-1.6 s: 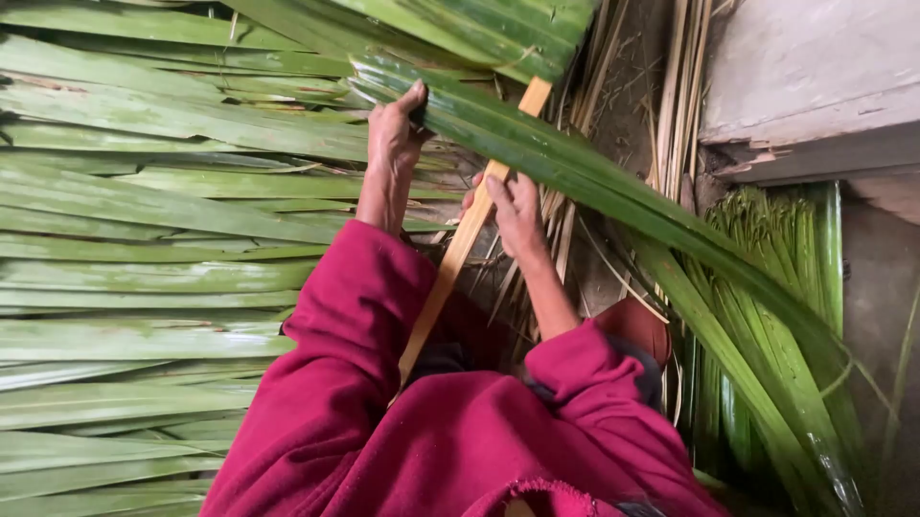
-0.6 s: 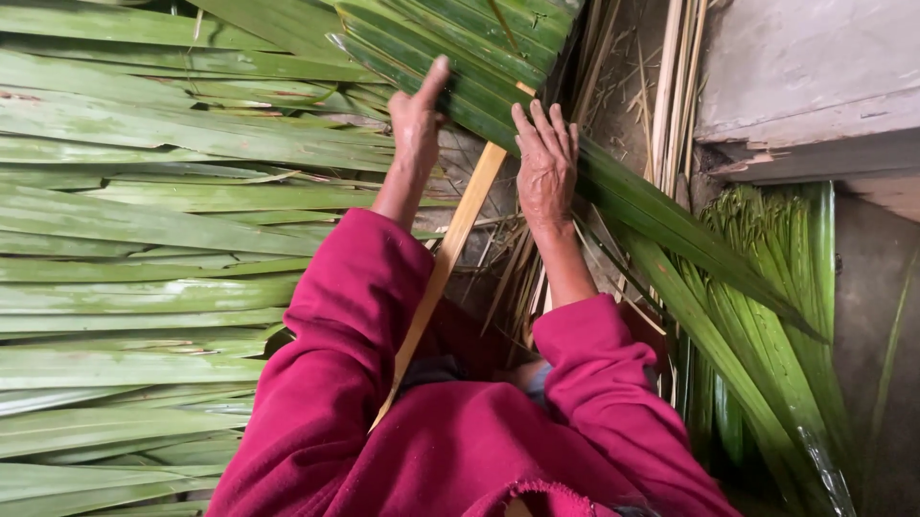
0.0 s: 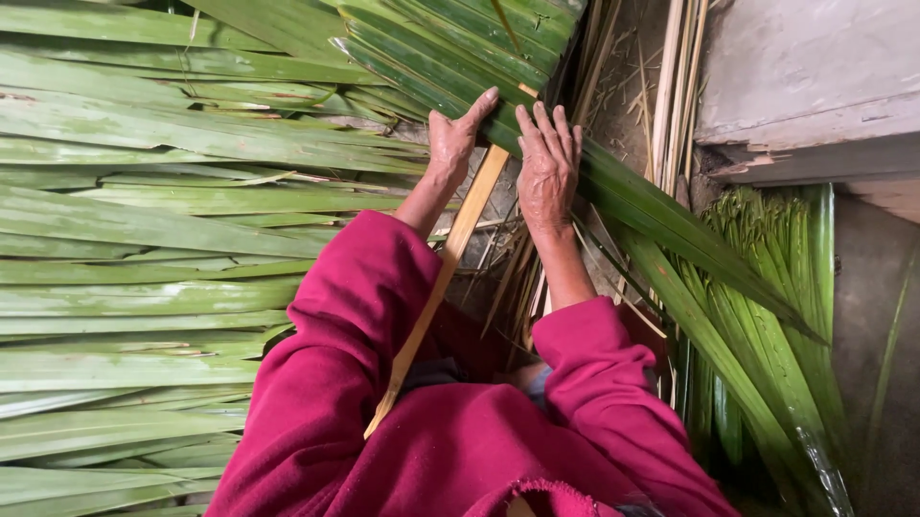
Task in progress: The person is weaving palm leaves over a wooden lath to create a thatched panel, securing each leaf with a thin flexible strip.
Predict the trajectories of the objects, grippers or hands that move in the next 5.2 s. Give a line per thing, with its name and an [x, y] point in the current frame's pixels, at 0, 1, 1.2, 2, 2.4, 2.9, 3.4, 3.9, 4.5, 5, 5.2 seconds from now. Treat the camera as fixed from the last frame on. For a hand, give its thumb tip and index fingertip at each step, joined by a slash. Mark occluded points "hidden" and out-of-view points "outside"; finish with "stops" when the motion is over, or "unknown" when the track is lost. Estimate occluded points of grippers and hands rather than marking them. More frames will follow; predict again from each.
long green palm leaf: [510, 121] [515, 119] [514, 115] [530, 119] [529, 121] [524, 120] [524, 120] [516, 117] [512, 114] stops
left hand: [493, 98]/[491, 99] [498, 91]/[502, 106] [505, 90]/[495, 93] [523, 94]/[517, 96] [526, 97]/[519, 95] [523, 98]/[515, 98] [523, 101]/[512, 107] [522, 96]/[511, 102] [518, 96]/[511, 109] stops
right hand: [522, 140]/[520, 108] [542, 141]/[566, 134] [535, 134]/[561, 138] [552, 131]/[583, 139] [556, 133]/[585, 141] [544, 119]/[577, 142] [537, 111]/[567, 142] [533, 107]/[555, 141] [531, 107]/[547, 145] [533, 106]/[545, 133] [533, 104]/[541, 128]

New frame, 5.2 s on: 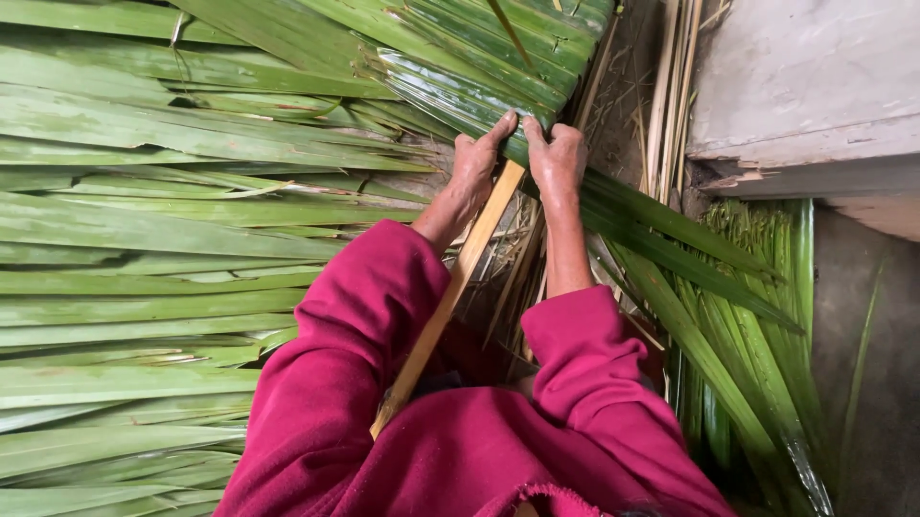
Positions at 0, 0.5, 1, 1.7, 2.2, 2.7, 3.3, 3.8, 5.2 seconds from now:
long green palm leaf: [503, 126] [497, 122] [489, 115] [486, 116] [461, 123] [452, 132] [440, 131] stops
left hand: [515, 118]/[508, 128] [516, 114]/[503, 126] [505, 165]/[473, 199] [466, 88]/[461, 93] [397, 64]/[383, 62] [418, 85]/[422, 94] [404, 101]/[413, 108] [405, 101]/[407, 100] [398, 102]/[416, 109]
right hand: [531, 122]/[537, 144] [526, 113]/[528, 121] [535, 117]/[539, 124] [538, 128]/[550, 131] [522, 140]/[519, 136] [515, 139]/[514, 133] [572, 103]/[553, 131] [566, 62]/[559, 56] [571, 116]/[595, 74]

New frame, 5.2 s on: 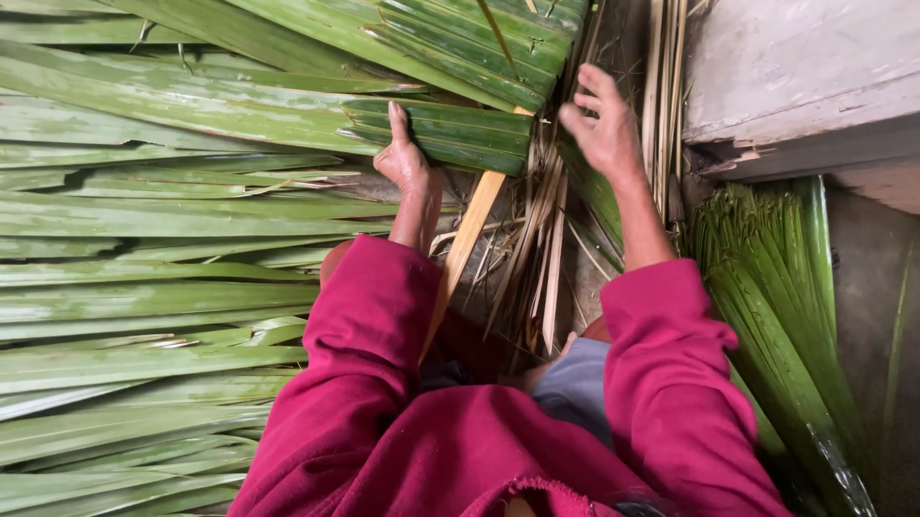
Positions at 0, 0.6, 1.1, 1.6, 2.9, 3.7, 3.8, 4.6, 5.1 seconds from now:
long green palm leaf: [437, 132] [437, 117] [429, 106] [434, 103] [425, 112] [429, 114] [426, 110] stops
flat wooden lath: [460, 251] [460, 251] [460, 251] [451, 243] [443, 253] [441, 254] [441, 251] [441, 238] [443, 246]
thatched palm leaf panel: [492, 40] [487, 34] [478, 38] [473, 44] [464, 49] [463, 46] [464, 40] stops
thin flexible binding strip: [494, 29] [494, 29] [494, 29] [494, 29] [494, 29] [494, 29] [494, 29] outside [523, 52]
left hand: [392, 107]/[410, 113] [393, 86]/[415, 101] [392, 67]/[407, 80] [401, 51]/[404, 66] [482, 108]/[469, 121] [487, 114]/[472, 126] [484, 115]/[470, 127] [478, 106]/[478, 119] [477, 106]/[476, 116]
right hand: [564, 111]/[585, 67] [560, 46]/[546, 52] [534, 89]/[554, 83] [519, 105]/[517, 90] [509, 98]/[516, 94] [512, 103]/[538, 122] [537, 92]/[563, 99] outside [515, 77]/[527, 70]

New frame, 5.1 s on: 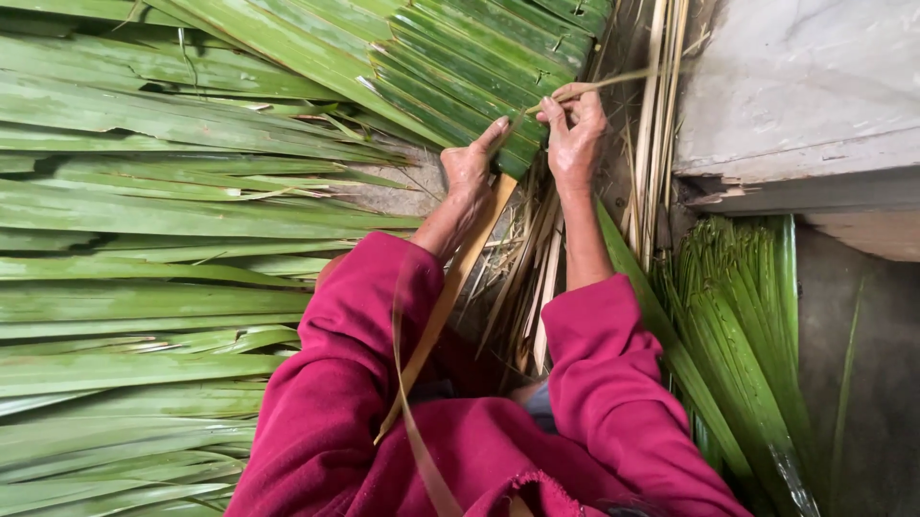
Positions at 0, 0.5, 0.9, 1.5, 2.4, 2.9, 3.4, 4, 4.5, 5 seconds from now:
thin flexible binding strip: [597, 85] [576, 92] [573, 89] [581, 87] [589, 84] [592, 84] [581, 81] [586, 65] [611, 40] [608, 53]
right hand: [544, 101]/[557, 95] [535, 115]/[544, 110] [532, 119]/[537, 110] [533, 124]/[537, 111] [531, 127]/[535, 115] [530, 127]/[531, 117] [526, 122]/[528, 120] [547, 138]/[540, 137] [520, 186]/[530, 160] [544, 174]/[568, 137]

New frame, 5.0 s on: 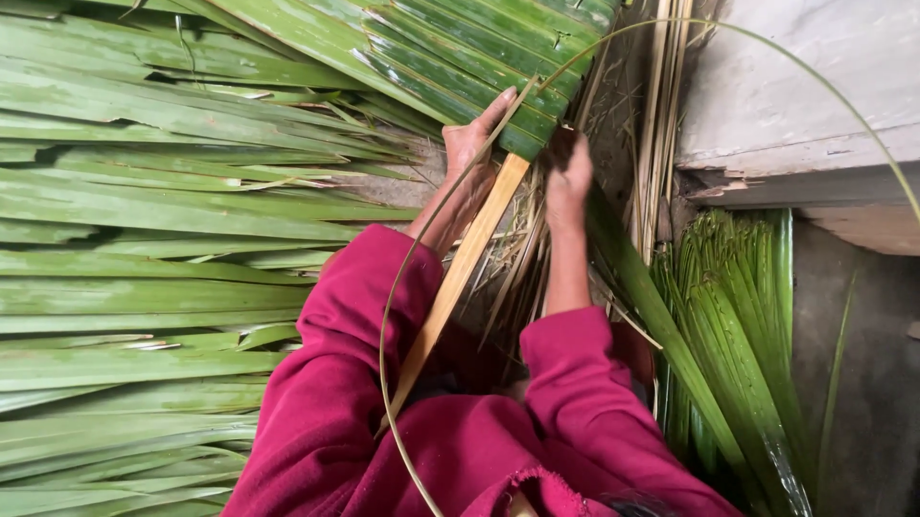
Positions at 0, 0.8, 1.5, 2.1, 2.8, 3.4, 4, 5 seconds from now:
thin flexible binding strip: [618, 32] [637, 28] [637, 34] [636, 48] [637, 49] [637, 74] [640, 72] [577, 308]
left hand: [509, 100]/[507, 105] [506, 100]/[506, 115] [511, 102]/[508, 114] [511, 104]/[507, 119] [515, 105]/[511, 131] [508, 108]/[503, 127] [506, 111]/[491, 113] [504, 115]/[488, 116]
right hand: [545, 163]/[571, 124] [557, 163]/[562, 155] [519, 149]/[525, 135] [521, 148]/[521, 135] [524, 161]/[530, 137] [565, 132]/[569, 123] [544, 112]/[535, 118] [580, 119]/[570, 118]

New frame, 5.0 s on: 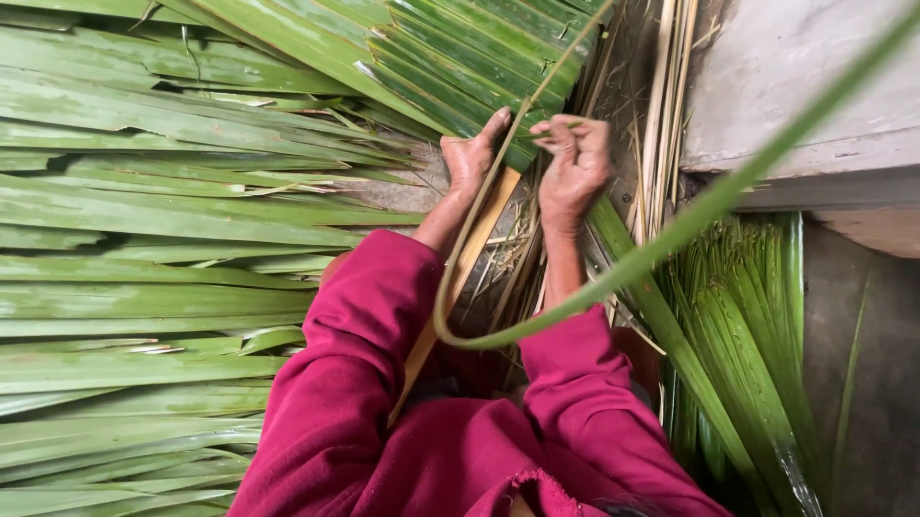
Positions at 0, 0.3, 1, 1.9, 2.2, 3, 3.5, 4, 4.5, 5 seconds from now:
thin flexible binding strip: [575, 304] [583, 141] [579, 92] [559, 84] [556, 84] [555, 103] [548, 111] [541, 114] [560, 119] [561, 115]
left hand: [503, 116]/[487, 117] [500, 114]/[496, 130] [500, 114]/[495, 128] [501, 121]/[498, 120] [503, 116]/[496, 136] [505, 116]/[494, 131] [509, 131]/[498, 132] stops
right hand: [573, 117]/[564, 117] [630, 117]/[631, 114] [604, 53]/[596, 47] [550, 54]/[552, 49] [544, 50]/[555, 49] [528, 139]/[523, 134] [514, 140]/[520, 142] [519, 145]/[523, 148] [515, 143]/[525, 146] [507, 146]/[521, 144]

